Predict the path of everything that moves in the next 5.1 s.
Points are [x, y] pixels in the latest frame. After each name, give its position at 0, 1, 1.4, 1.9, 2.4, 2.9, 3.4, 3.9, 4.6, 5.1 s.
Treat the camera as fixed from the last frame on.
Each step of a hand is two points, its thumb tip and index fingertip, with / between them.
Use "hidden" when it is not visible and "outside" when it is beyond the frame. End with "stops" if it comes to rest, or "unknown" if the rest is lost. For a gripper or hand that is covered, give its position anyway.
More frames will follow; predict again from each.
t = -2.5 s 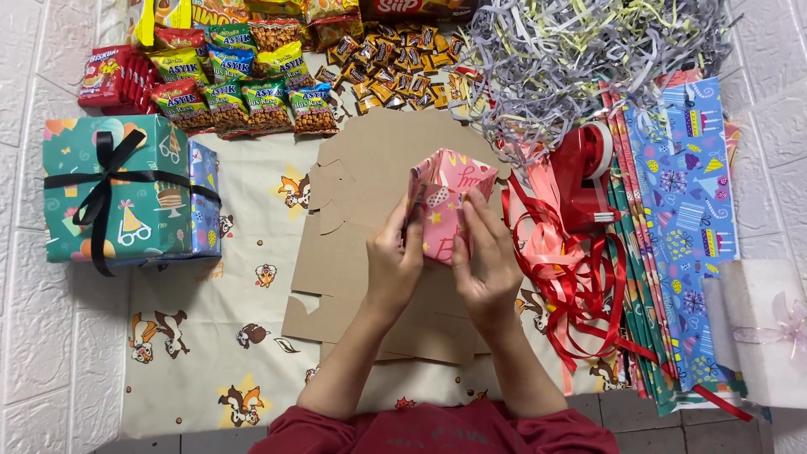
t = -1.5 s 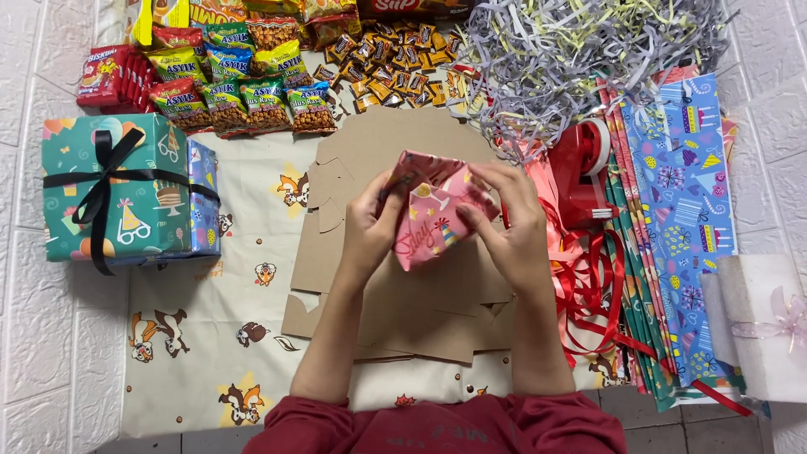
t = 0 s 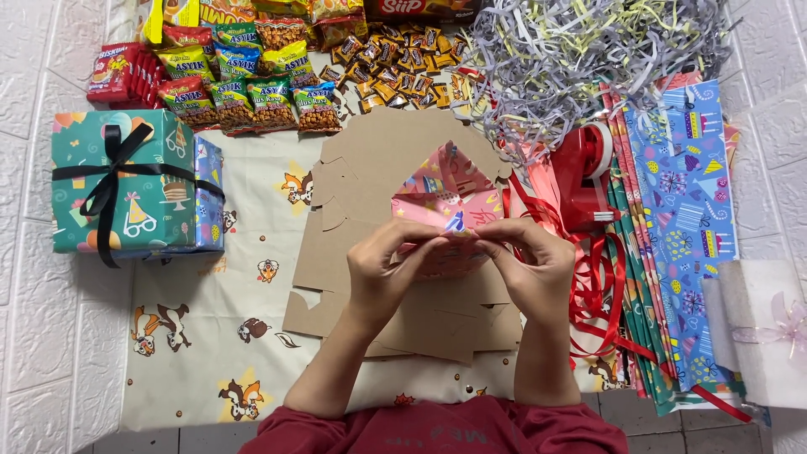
small box wrapped in pink patterned paper: [449, 214] [453, 224] [454, 230] [455, 223] [458, 228] [456, 225] [460, 225] [460, 235] [454, 245] [449, 248]
left hand: [443, 239]/[442, 234] [445, 231]/[450, 231] [444, 222]/[446, 224] [456, 236]/[462, 233] [458, 241]/[456, 214] [458, 233]/[458, 226] [456, 230]/[464, 221] [458, 261]/[456, 249] [460, 254]/[459, 253] [456, 272]/[438, 245]
right hand: [476, 241]/[480, 229] [469, 241]/[476, 219] [464, 221]/[474, 204] [480, 237]/[467, 232] [473, 235]/[469, 222] [475, 235]/[480, 212] [479, 227]/[490, 207] [476, 263]/[482, 248] [473, 251]/[488, 233] [469, 258]/[469, 261]

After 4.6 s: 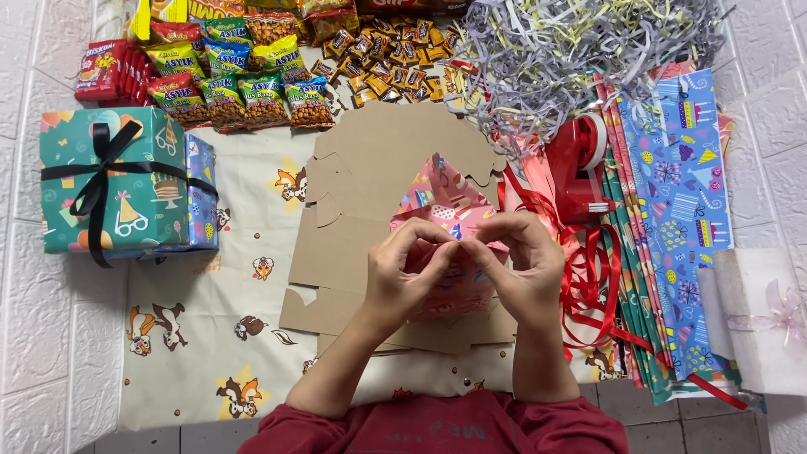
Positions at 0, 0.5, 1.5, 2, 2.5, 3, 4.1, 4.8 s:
small box wrapped in pink patterned paper: [448, 236] [443, 239] [438, 221] stops
left hand: [455, 245]/[453, 244] [450, 263]/[432, 236] [415, 227]/[407, 175] [409, 222]/[412, 175] [409, 219]/[409, 175] [411, 220]/[415, 176] [405, 213]/[422, 184] [404, 215]/[407, 216]
right hand: [467, 242]/[482, 223] [463, 249]/[464, 252] [477, 210]/[493, 177] [464, 219]/[491, 167] [473, 223]/[502, 173] [451, 232]/[465, 208] [434, 211]/[434, 212] [436, 250]/[430, 240]

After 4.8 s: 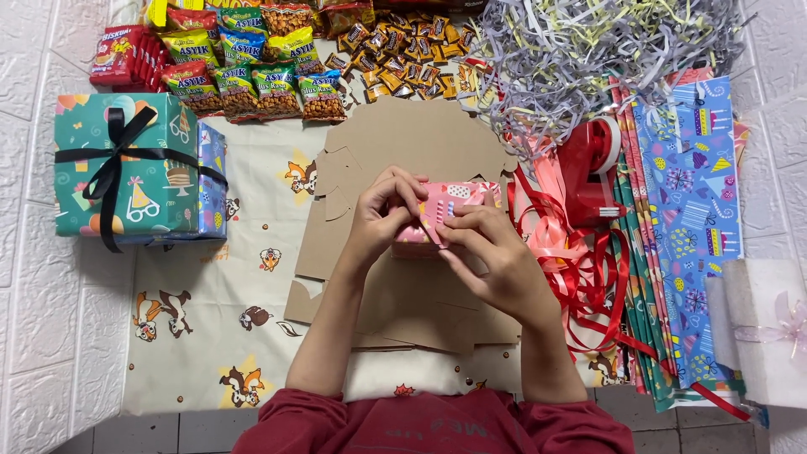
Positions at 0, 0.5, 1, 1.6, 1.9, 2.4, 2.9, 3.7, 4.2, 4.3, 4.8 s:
left hand: [415, 211]/[419, 213] [440, 188]/[452, 180] [449, 182]/[454, 170] [449, 178]/[453, 172] [450, 177]/[454, 170] [446, 176]/[450, 171] [449, 176]/[450, 172] [447, 250]/[446, 211] [446, 244]/[444, 209] [448, 243]/[448, 216] [443, 240]/[442, 233]
right hand: [447, 248]/[442, 237] [464, 186]/[465, 178] [469, 179]/[474, 169] [463, 180]/[468, 166] [466, 162]/[469, 171] [459, 165]/[459, 172] [465, 213]/[492, 174] [463, 202]/[458, 214] [475, 199]/[470, 213] [470, 197]/[472, 214] [480, 223]/[469, 189]

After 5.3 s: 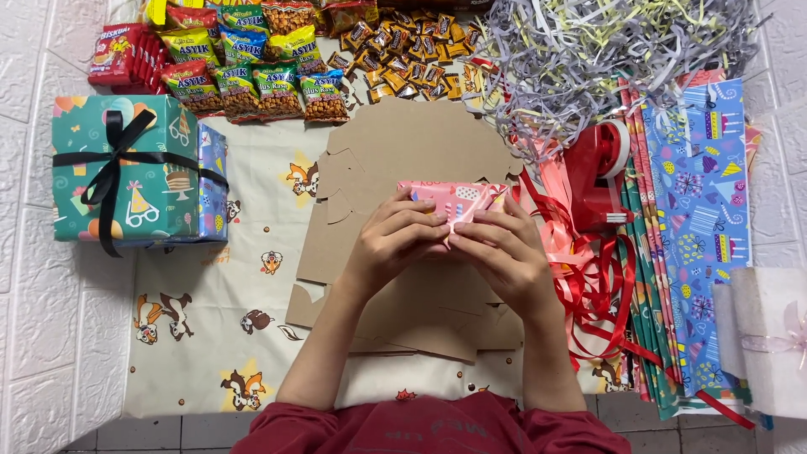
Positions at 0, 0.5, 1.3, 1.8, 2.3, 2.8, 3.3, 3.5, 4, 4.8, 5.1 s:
left hand: [449, 245]/[443, 233] [391, 179]/[412, 153] [442, 256]/[443, 239] [443, 242]/[446, 229] [443, 239]/[443, 215] [445, 222]/[445, 206] [450, 214]/[449, 207] [449, 221]/[451, 208] [440, 212]/[444, 217] [441, 212]/[443, 216] [441, 214]/[440, 223]
right hand: [457, 246]/[452, 239] [469, 244]/[454, 246] [464, 238]/[456, 240] [446, 240]/[453, 232] [459, 242]/[457, 233] [456, 221]/[455, 218] [463, 215]/[463, 209] [462, 217]/[462, 216] [462, 232]/[452, 234] [453, 229]/[450, 233] [462, 247]/[456, 246]

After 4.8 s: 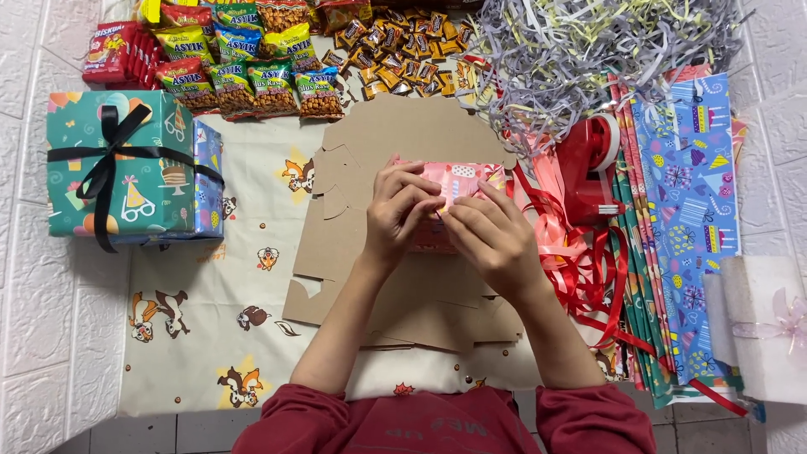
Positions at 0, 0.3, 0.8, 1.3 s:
left hand: [436, 201]/[438, 206] [436, 202]/[436, 212] [432, 216]/[431, 221] [432, 218]/[430, 221]
right hand: [448, 216]/[445, 220] [457, 234]/[451, 233] [457, 243]/[437, 237] [460, 245]/[469, 201]

